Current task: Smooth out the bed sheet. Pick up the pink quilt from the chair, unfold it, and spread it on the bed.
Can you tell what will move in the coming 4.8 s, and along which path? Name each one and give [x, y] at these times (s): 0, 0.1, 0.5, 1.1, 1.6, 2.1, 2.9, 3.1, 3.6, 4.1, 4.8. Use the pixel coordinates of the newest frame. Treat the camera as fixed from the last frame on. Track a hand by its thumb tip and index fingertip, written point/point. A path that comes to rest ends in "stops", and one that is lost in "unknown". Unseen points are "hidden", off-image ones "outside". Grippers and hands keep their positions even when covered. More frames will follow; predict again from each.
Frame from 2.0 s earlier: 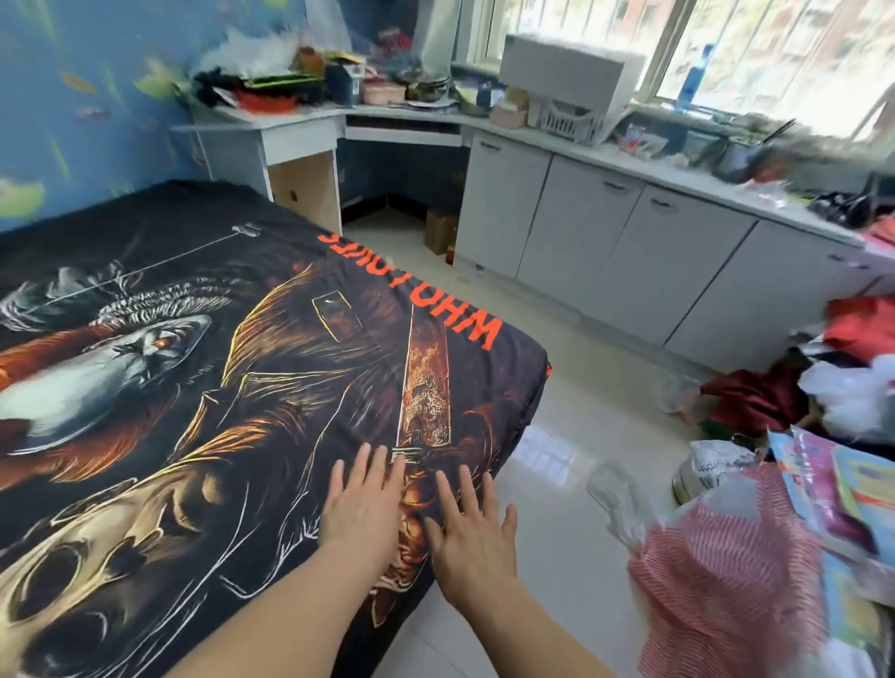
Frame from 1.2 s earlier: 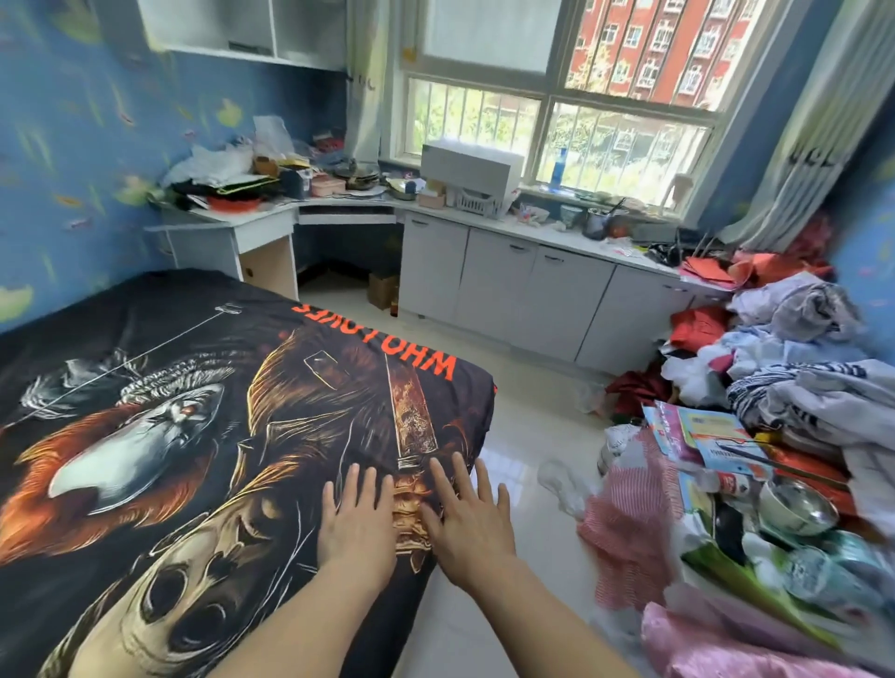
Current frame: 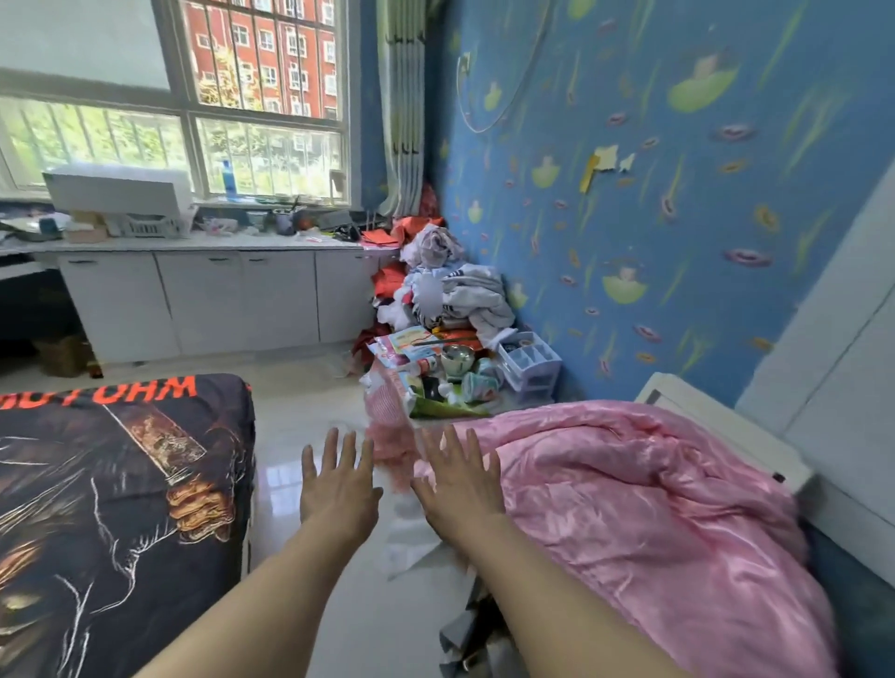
pink satin quilt: [643, 524] [643, 524] [643, 524] [643, 524] [643, 524] [638, 496] [651, 498] [663, 477] [712, 444] [743, 398] [499, 261]
left hand: [378, 475]/[366, 426] [408, 470]/[399, 420] [507, 443]/[496, 395] [582, 460]/[577, 401] [574, 457]/[603, 395] [598, 488]/[629, 441] [591, 484]/[613, 480] [625, 449]/[640, 446] [658, 375]/[678, 369] [716, 258]/[732, 246] outside
right hand: [417, 470]/[428, 424] [451, 465]/[461, 422] [549, 448]/[562, 407] [635, 488]/[668, 439] [671, 547]/[748, 502] [667, 569]/[709, 524] [691, 560]/[693, 550] [739, 524]/[730, 520] [831, 443]/[813, 422] outside outside

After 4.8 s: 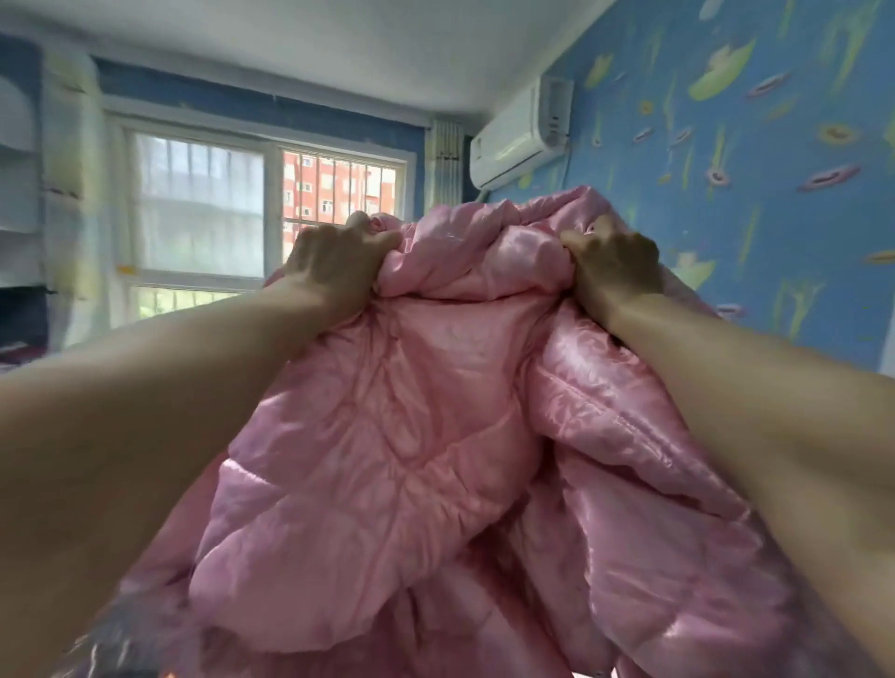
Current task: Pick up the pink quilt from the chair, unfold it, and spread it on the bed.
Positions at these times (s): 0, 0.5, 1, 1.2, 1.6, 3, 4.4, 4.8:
pink satin quilt: [461, 447] outside outside outside outside hidden hidden hidden
left hand: [384, 264]/[392, 247] outside unknown
right hand: [575, 246]/[569, 241] [87, 212]/[96, 217] outside outside outside unknown

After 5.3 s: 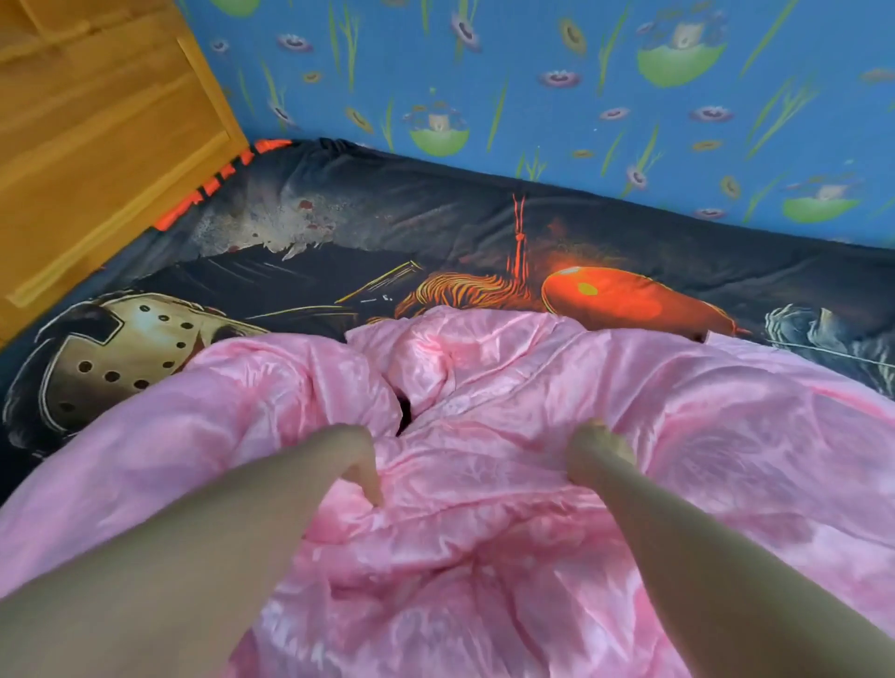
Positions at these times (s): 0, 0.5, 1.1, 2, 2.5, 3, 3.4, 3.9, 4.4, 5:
pink satin quilt: [475, 496] [529, 590] [406, 525] [552, 152] outside [574, 389] stops
left hand: [383, 503]/[352, 473] [368, 416]/[339, 360] unknown
right hand: [591, 456]/[608, 418] [705, 403]/[663, 392] unknown

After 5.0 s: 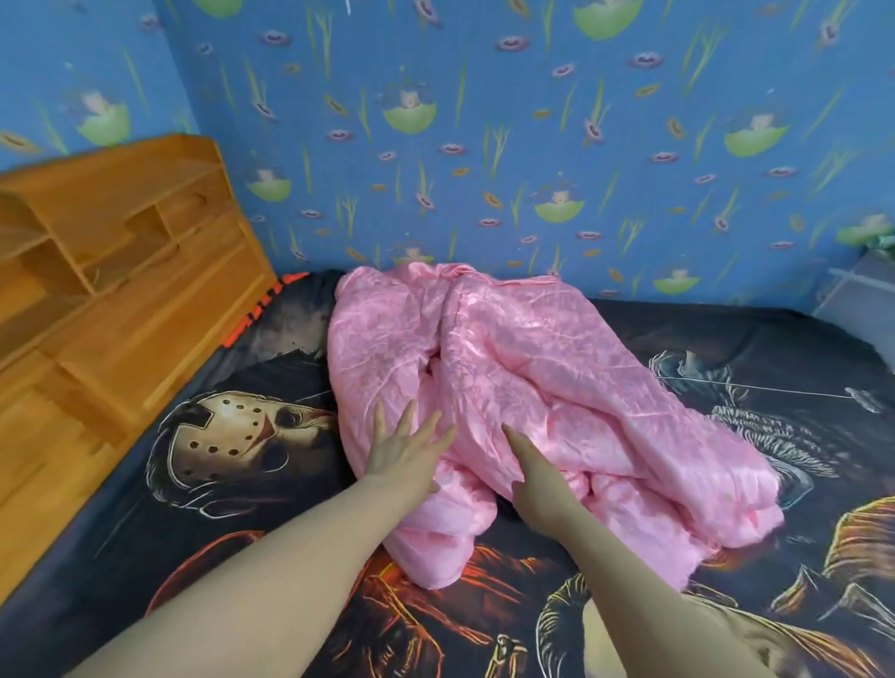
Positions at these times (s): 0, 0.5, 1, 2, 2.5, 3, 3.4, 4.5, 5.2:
pink satin quilt: [510, 405] [510, 405] [503, 412] [489, 395] [483, 383] [449, 444] [446, 458] [445, 484] [446, 510]
left hand: [438, 477]/[454, 415] [470, 492]/[474, 449] [466, 505]/[471, 452] [412, 387]/[413, 385] [375, 380]/[379, 380] [371, 468]/[412, 392] [354, 399]/[351, 393] [385, 491]/[418, 358] [385, 496]/[398, 440]
right hand: [524, 487]/[509, 421] [513, 484]/[495, 435] [491, 476]/[481, 442] [457, 429]/[457, 426] [435, 395]/[443, 410] [370, 416]/[383, 419] [397, 506]/[428, 470] [437, 442]/[465, 442] [489, 528]/[494, 471]

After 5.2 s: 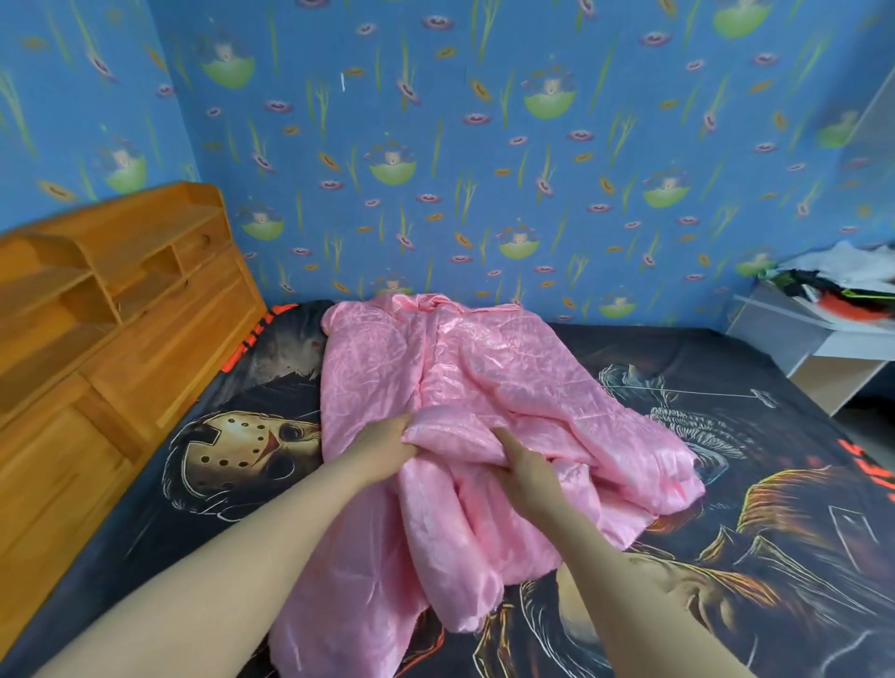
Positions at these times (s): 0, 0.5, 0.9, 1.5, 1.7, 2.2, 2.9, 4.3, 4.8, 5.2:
pink satin quilt: [461, 454] [457, 456] [444, 446] [456, 459] [460, 464] [525, 491] [551, 519] [660, 532] [678, 550] [710, 554]
left hand: [419, 448]/[423, 413] [445, 433]/[444, 434] [401, 426]/[388, 367] [500, 438]/[511, 435] [498, 446]/[505, 456] [632, 526]/[641, 498] [604, 571]/[599, 538] [867, 578]/[870, 576] [860, 654]/[807, 568] [883, 592]/outside
right hand: [491, 463]/[492, 428] [481, 453]/[499, 407] [578, 425]/[568, 420] [533, 533]/[542, 488] [580, 493]/[573, 475] [647, 526]/[635, 481] [718, 548]/[687, 509] [881, 634]/[825, 572] outside outside

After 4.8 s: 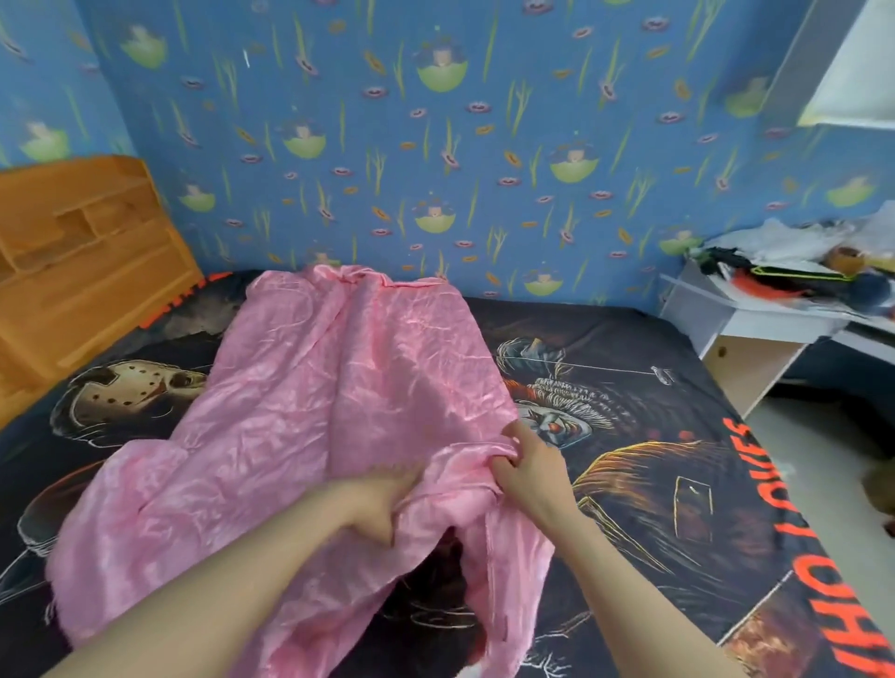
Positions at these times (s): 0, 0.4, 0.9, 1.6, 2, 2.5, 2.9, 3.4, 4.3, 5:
pink satin quilt: [329, 454] [331, 454] [311, 465] [482, 480] [472, 494] [552, 458] [642, 479] [833, 502] [415, 488] [415, 488]
left hand: [405, 535]/[424, 473] [455, 490]/[467, 487] [365, 573]/[383, 556] [620, 526]/[638, 515] [615, 584]/[630, 563] [715, 524]/[701, 535] [802, 472]/[798, 471] outside outside [619, 523]/[589, 498]
right hand: [502, 456]/[500, 440] [516, 494]/[508, 452] [556, 519]/[552, 501] [680, 487]/[668, 468] [664, 534]/[658, 532] [783, 579]/[752, 563] outside outside outside [678, 566]/[650, 516]

